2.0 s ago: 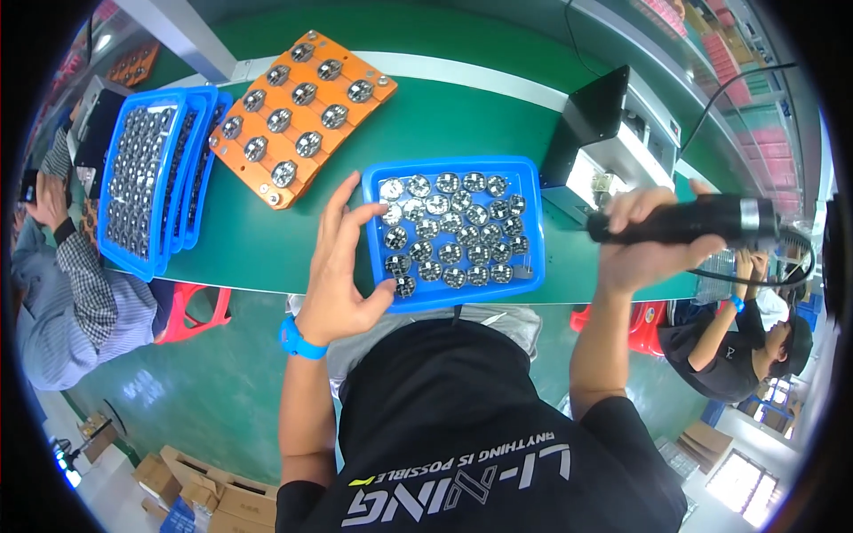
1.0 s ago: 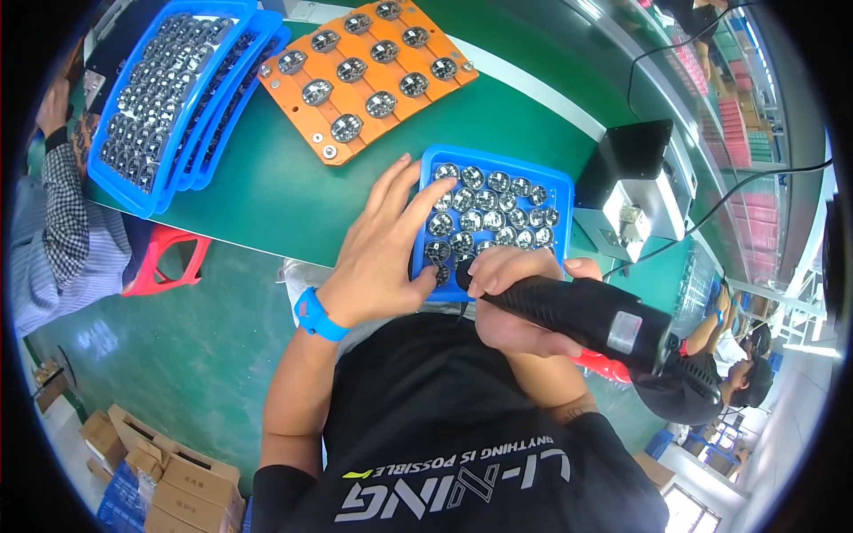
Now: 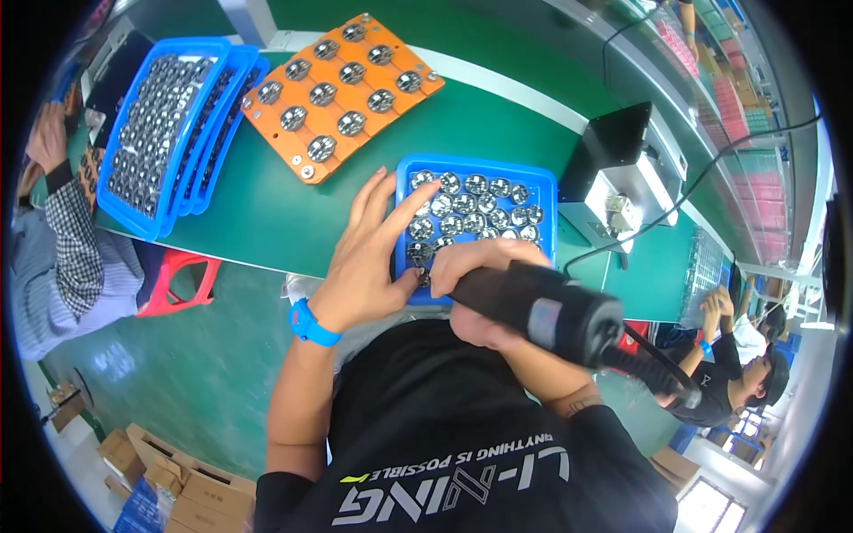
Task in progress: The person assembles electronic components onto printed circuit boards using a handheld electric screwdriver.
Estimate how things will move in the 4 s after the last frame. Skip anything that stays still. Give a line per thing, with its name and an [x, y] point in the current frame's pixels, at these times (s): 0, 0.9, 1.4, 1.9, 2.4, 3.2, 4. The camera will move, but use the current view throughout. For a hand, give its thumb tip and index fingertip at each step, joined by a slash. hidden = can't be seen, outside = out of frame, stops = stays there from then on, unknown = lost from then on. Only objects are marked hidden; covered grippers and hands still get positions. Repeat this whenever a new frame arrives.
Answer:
black electric screwdriver: [530, 304] [703, 232] [716, 253] [688, 239] [555, 268] [518, 296] [659, 289]
left hand: [408, 269]/[440, 188] [405, 273]/[425, 189] [407, 274]/[421, 190] [410, 272]/[424, 190] [411, 273]/[429, 188] [411, 268]/[434, 192] [411, 273]/[417, 257]
right hand: [510, 322]/[497, 223] [714, 249]/[697, 198] [730, 270]/[728, 213] [711, 263]/[692, 199] [577, 322]/[531, 213] [465, 337]/[472, 252] [686, 327]/[679, 248]

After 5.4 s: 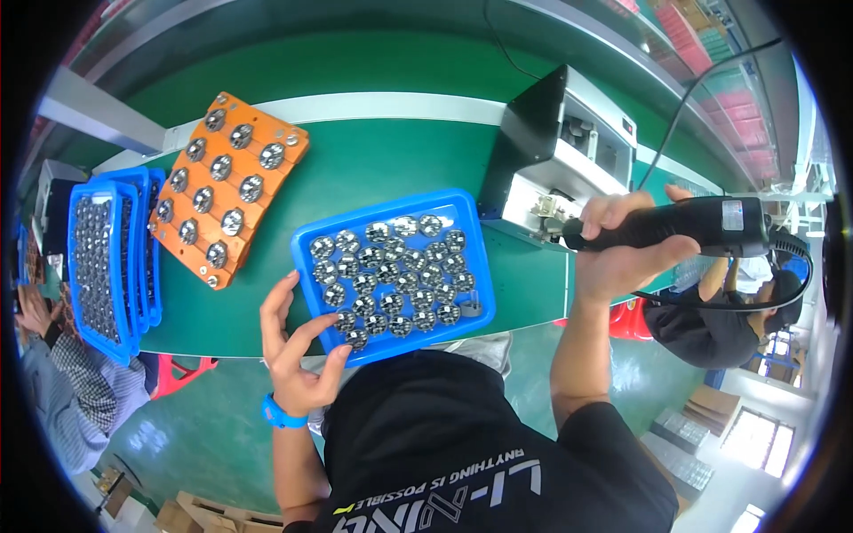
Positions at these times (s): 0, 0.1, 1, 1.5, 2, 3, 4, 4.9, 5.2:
black electric screwdriver: [670, 227] [659, 229] [428, 358] [393, 304] [641, 267] [564, 260] [588, 260] [408, 310] [396, 318]
right hand: [700, 258]/[666, 180] [696, 263]/[656, 183] [472, 429]/[425, 290] [407, 373]/[363, 252] [675, 331]/[635, 178] [640, 297]/[559, 170] [650, 295]/[578, 187] [419, 370]/[381, 248] [384, 379]/[356, 260]

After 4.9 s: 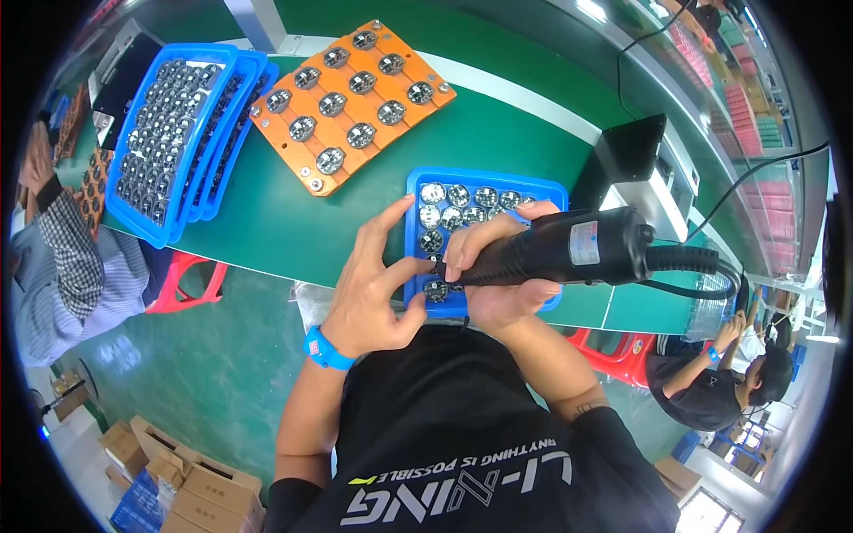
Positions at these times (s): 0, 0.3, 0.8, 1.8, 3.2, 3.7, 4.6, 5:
black electric screwdriver: [549, 252] [534, 258] [600, 241] [705, 248] [526, 201] [664, 254] [674, 257] [557, 211]
left hand: [415, 294]/[426, 270] [416, 291]/[419, 277] [417, 288]/[422, 273] [424, 266]/[427, 250] [426, 259]/[428, 247] [421, 261]/[424, 251] [399, 274]/[422, 245] [400, 269]/[419, 244]
right hand: [562, 300]/[523, 199] [517, 310]/[494, 204] [634, 289]/[589, 176] [725, 273]/[704, 216] [506, 255]/[488, 156] [674, 309]/[652, 179] [704, 292]/[672, 208] [573, 261]/[524, 162]

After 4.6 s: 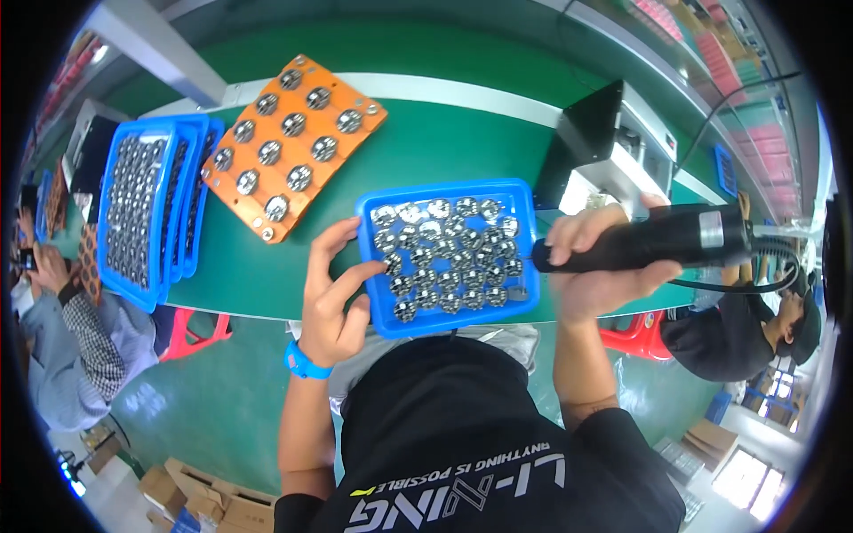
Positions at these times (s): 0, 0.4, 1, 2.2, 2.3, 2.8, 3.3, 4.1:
black electric screwdriver: [646, 241] [482, 225] [450, 241] [708, 232] [706, 232] [701, 226] [535, 202] [470, 200]
left hand: [363, 302]/[380, 269] [364, 296]/[377, 269] [370, 292]/[380, 271] [374, 271]/[380, 246] [375, 272]/[382, 248] [376, 275]/[388, 248] stops
right hand: [686, 277]/[638, 184] [496, 282]/[448, 174] [419, 304]/[403, 200] [736, 275]/[710, 185] [735, 268]/[706, 185] [735, 255]/[701, 186] [593, 263]/[522, 114] [515, 260]/[455, 132]

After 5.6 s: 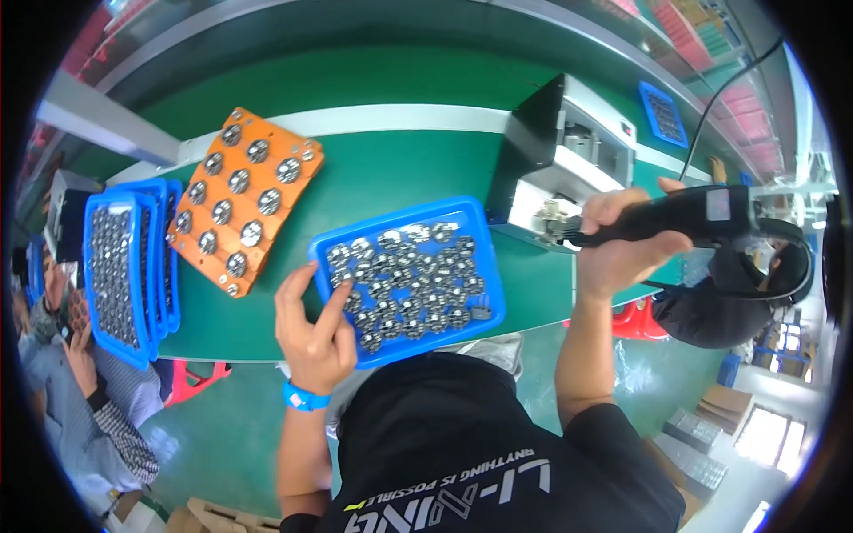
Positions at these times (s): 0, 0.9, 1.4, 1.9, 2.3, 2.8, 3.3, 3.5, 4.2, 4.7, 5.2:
black electric screwdriver: [664, 219] [393, 229] [369, 255] [359, 242] [409, 200] [692, 226] [670, 224] [630, 224] [380, 203] [357, 163] [528, 156]
left hand: [331, 316]/[346, 283] [352, 317]/[345, 290] [353, 317]/[343, 290] [348, 316]/[346, 288] [344, 315]/[344, 290] [344, 293]/[327, 243] [337, 289]/[333, 247] [342, 285]/[337, 250] [343, 276]/[342, 256] stops
right hand: [695, 251]/[661, 176] [407, 286]/[367, 182] [345, 324]/[343, 206] [325, 303]/[336, 209] [422, 249]/[373, 158] [736, 273]/[701, 170] [703, 252]/[660, 182] [682, 259]/[616, 168] [370, 264]/[354, 155] [342, 212]/[340, 149] [605, 199]/[504, 71]

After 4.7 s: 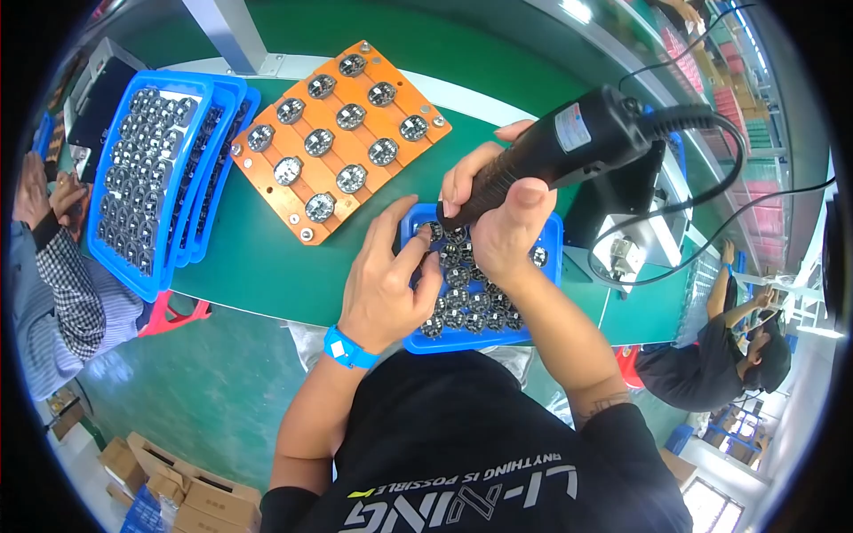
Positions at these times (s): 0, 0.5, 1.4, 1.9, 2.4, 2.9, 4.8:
black electric screwdriver: [540, 157] [665, 211] [710, 290] [583, 189] [545, 193] [510, 175] hidden
left hand: [428, 255]/[427, 233] [423, 257]/[428, 234] [424, 265]/[422, 231] [418, 268]/[418, 230] [420, 271]/[421, 230] [417, 267]/[422, 225] [396, 309]/[384, 293]
right hand: [541, 201]/[499, 132] [713, 262]/[657, 136] [728, 319]/[708, 252] [624, 242]/[537, 136] [564, 247]/[498, 148] [470, 228]/[463, 151] unknown

